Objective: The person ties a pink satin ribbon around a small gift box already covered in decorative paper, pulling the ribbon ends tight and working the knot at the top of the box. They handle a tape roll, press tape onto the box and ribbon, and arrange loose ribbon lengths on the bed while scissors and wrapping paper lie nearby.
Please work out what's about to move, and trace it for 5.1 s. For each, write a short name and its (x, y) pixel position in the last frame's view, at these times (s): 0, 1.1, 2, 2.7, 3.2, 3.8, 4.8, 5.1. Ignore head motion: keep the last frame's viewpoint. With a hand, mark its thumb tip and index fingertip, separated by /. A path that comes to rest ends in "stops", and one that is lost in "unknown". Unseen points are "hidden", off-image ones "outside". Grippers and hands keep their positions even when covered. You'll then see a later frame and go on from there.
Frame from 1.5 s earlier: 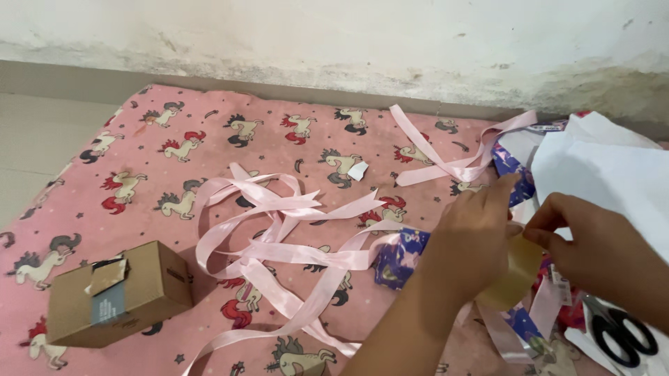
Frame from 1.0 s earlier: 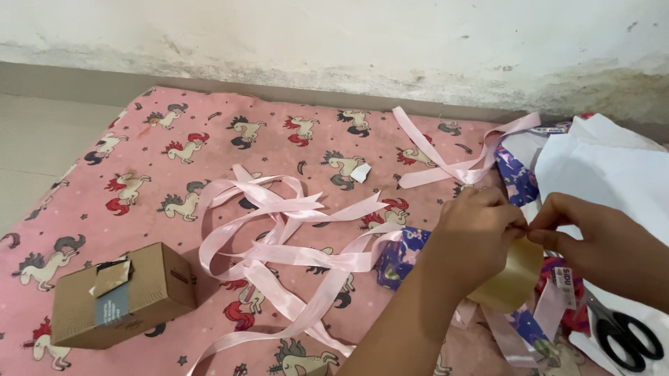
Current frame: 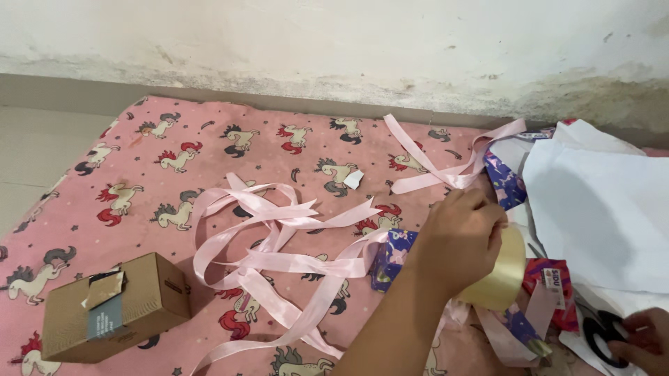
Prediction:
roll of yellowish clear tape: (502, 269) (501, 266) (498, 274) (492, 270) (478, 264) stops
black-handled scissors: (581, 309) (584, 259) (557, 255) (560, 255) (581, 288) hidden (556, 269) (556, 269)
small piece of clear tape: hidden hidden hidden hidden (506, 199) (469, 200) stops
left hand: (500, 229)/(502, 221) (505, 227)/(514, 220) (516, 241)/(520, 239) (526, 214)/(528, 207) (492, 196)/(502, 190) (462, 188)/(475, 186) (448, 202)/(468, 197) (412, 171)/(399, 133)
right hand: (588, 341)/(610, 313) (610, 337)/(617, 274) (574, 318)/(585, 264) (579, 275)/(593, 259) (600, 298)/(603, 279) (484, 203)/(477, 200) (476, 203)/(460, 211) (495, 198)/(483, 210)

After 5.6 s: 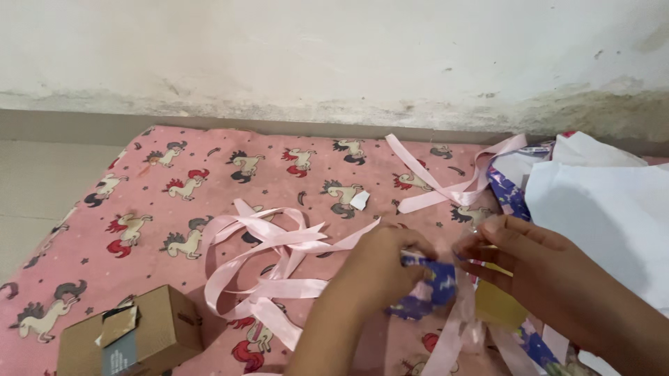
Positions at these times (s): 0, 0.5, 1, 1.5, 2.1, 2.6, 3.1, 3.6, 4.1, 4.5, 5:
small blue patterned gift box: (424, 287) (429, 292) (429, 294) (428, 296) (423, 297) (431, 297) (432, 303) (430, 300) (430, 302) (429, 303) (425, 298)
small piece of clear tape: (473, 230) (431, 261) (434, 260) (439, 258) (428, 274) (427, 273) (424, 281) hidden hidden hidden hidden
left hand: (428, 278)/(427, 255) (425, 272)/(414, 267) (424, 271)/(420, 270) (428, 273)/(426, 266) (426, 272)/(428, 265) (415, 276)/(423, 267) (413, 286)/(422, 277) (427, 301)/(426, 279) (425, 300)/(425, 280) (421, 311)/(419, 280) (420, 312)/(418, 277)
right hand: (494, 222)/(475, 239) (462, 241)/(450, 259) (447, 252)/(452, 272) (437, 256)/(445, 269) (428, 295)/(439, 291) (430, 286)/(441, 292) (426, 294)/(437, 293) (422, 294)/(436, 287) (428, 291)/(438, 286) (416, 290)/(440, 283) (418, 275)/(444, 280)

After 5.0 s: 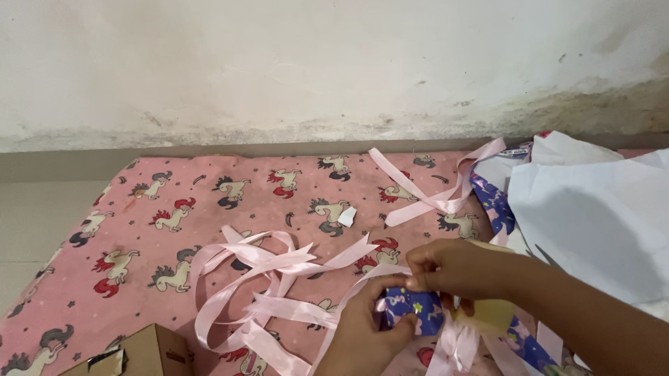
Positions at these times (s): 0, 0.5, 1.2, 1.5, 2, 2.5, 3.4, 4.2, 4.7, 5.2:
small blue patterned gift box: (412, 311) (415, 307) (408, 302) (425, 307) stops
pink satin ribbon: (317, 316) (317, 316) (362, 290) (370, 283) (378, 278) (396, 256) (411, 249) (413, 254) (500, 349) (500, 349)
left hand: (413, 323)/(410, 287) (413, 318)/(390, 261) (359, 298)/(359, 311) (340, 274)/(342, 264) (350, 256)/(334, 261) (356, 165)/(397, 187) (449, 127)/(441, 84) (462, 68)/(476, 71) (288, 158)/(261, 127) (416, 307)/(417, 282)
right hand: (408, 286)/(434, 288) (420, 274)/(429, 288) (473, 304)/(492, 315) (486, 284)/(507, 307) (488, 241)/(506, 263) (507, 187)/(477, 209) (503, 137)/(469, 138) (509, 107)/(465, 127) (457, 290)/(447, 273) (440, 309)/(439, 284)

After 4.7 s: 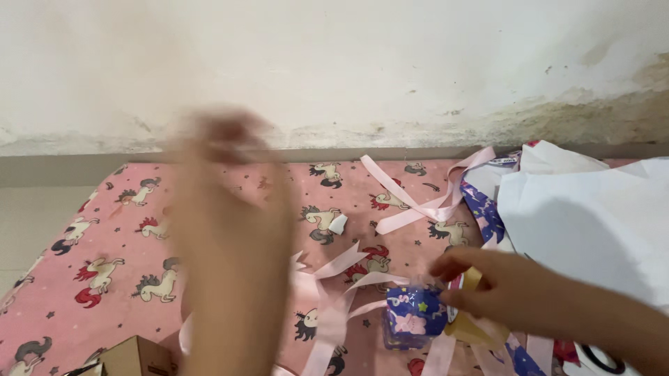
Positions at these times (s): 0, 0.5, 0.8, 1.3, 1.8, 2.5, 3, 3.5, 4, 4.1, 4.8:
small blue patterned gift box: (415, 315) (417, 317) (423, 321) (422, 326) (425, 327) (416, 314) (417, 320) (416, 325) (417, 334) stops
left hand: (275, 164)/(247, 132) (406, 316)/(407, 290) (411, 294)/(400, 288) (414, 306)/(412, 275) (412, 319)/(402, 288) (416, 304)/(404, 280) (416, 313)/(410, 293) (409, 304)/(382, 291) (408, 317)/(377, 292) (413, 320)/(392, 289) (411, 324)/(406, 306)
right hand: (447, 298)/(438, 281) (431, 317)/(429, 292) (432, 313)/(439, 298) (421, 305)/(431, 300) (418, 302)/(425, 299) (417, 280)/(423, 274) (412, 290)/(421, 282) (408, 291)/(419, 286) (403, 305)/(431, 282) (408, 311)/(430, 292) (420, 307)/(432, 302)

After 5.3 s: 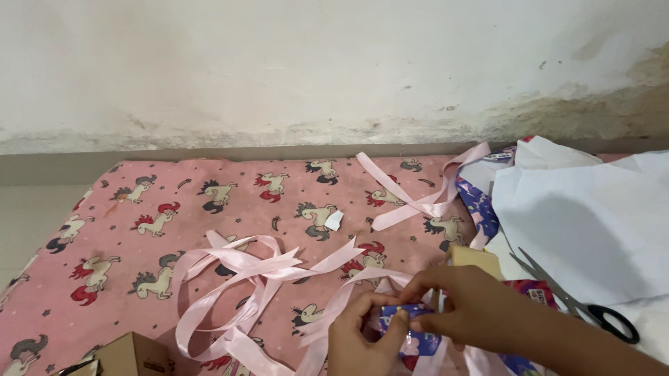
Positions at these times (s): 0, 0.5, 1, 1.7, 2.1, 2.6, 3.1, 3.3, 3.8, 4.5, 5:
small blue patterned gift box: (410, 329) (411, 325) (411, 325) (411, 313) (411, 314) (414, 310) (410, 315) (411, 313) (400, 310) (407, 312) (406, 311)
pink satin ribbon: (476, 360) (476, 360) (365, 312) (373, 286) (363, 277) (371, 278) (366, 291) (366, 289) (354, 281) (362, 284) (363, 283)
left hand: (401, 317)/(399, 308) (376, 296)/(383, 289) (351, 315)/(342, 314) (384, 301)/(385, 289) (382, 282)/(376, 261) (427, 301)/(413, 280) (403, 296)/(399, 270) (371, 294)/(377, 279) (329, 264)/(328, 265) (320, 299)/(350, 329) (349, 272)/(370, 276)
right hand: (414, 327)/(407, 304) (415, 318)/(402, 292) (409, 311)/(404, 303) (439, 326)/(423, 275) (444, 328)/(430, 264) (458, 324)/(462, 318) (473, 323)/(480, 324) (469, 326)/(481, 323) (405, 334)/(389, 294) (455, 295)/(434, 263) (419, 335)/(414, 284)

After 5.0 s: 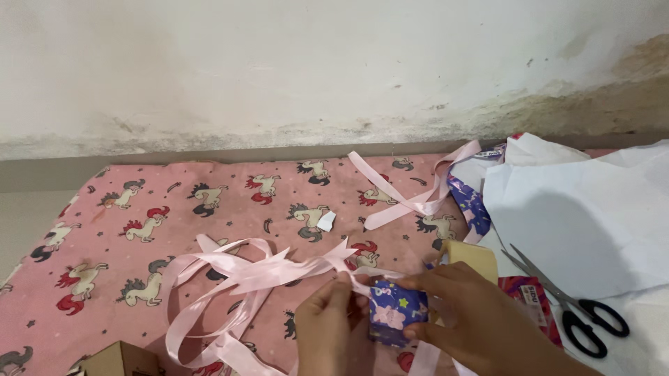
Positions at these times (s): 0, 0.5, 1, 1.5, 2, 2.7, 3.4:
pink satin ribbon: (355, 284) (359, 281) (353, 292) (353, 276) (352, 287) (344, 293) (428, 290)
left hand: (341, 273)/(363, 276) (371, 287)/(379, 284) (366, 297)/(367, 285) (354, 272)/(342, 274) (337, 260)/(325, 246) (261, 234)/(241, 213) (505, 220)/(488, 208)
right hand: (411, 334)/(406, 283) (429, 314)/(411, 279) (442, 319)/(435, 286) (444, 310)/(438, 289) (472, 283)/(458, 287) (556, 321)/(529, 297) (567, 255)/(528, 264)

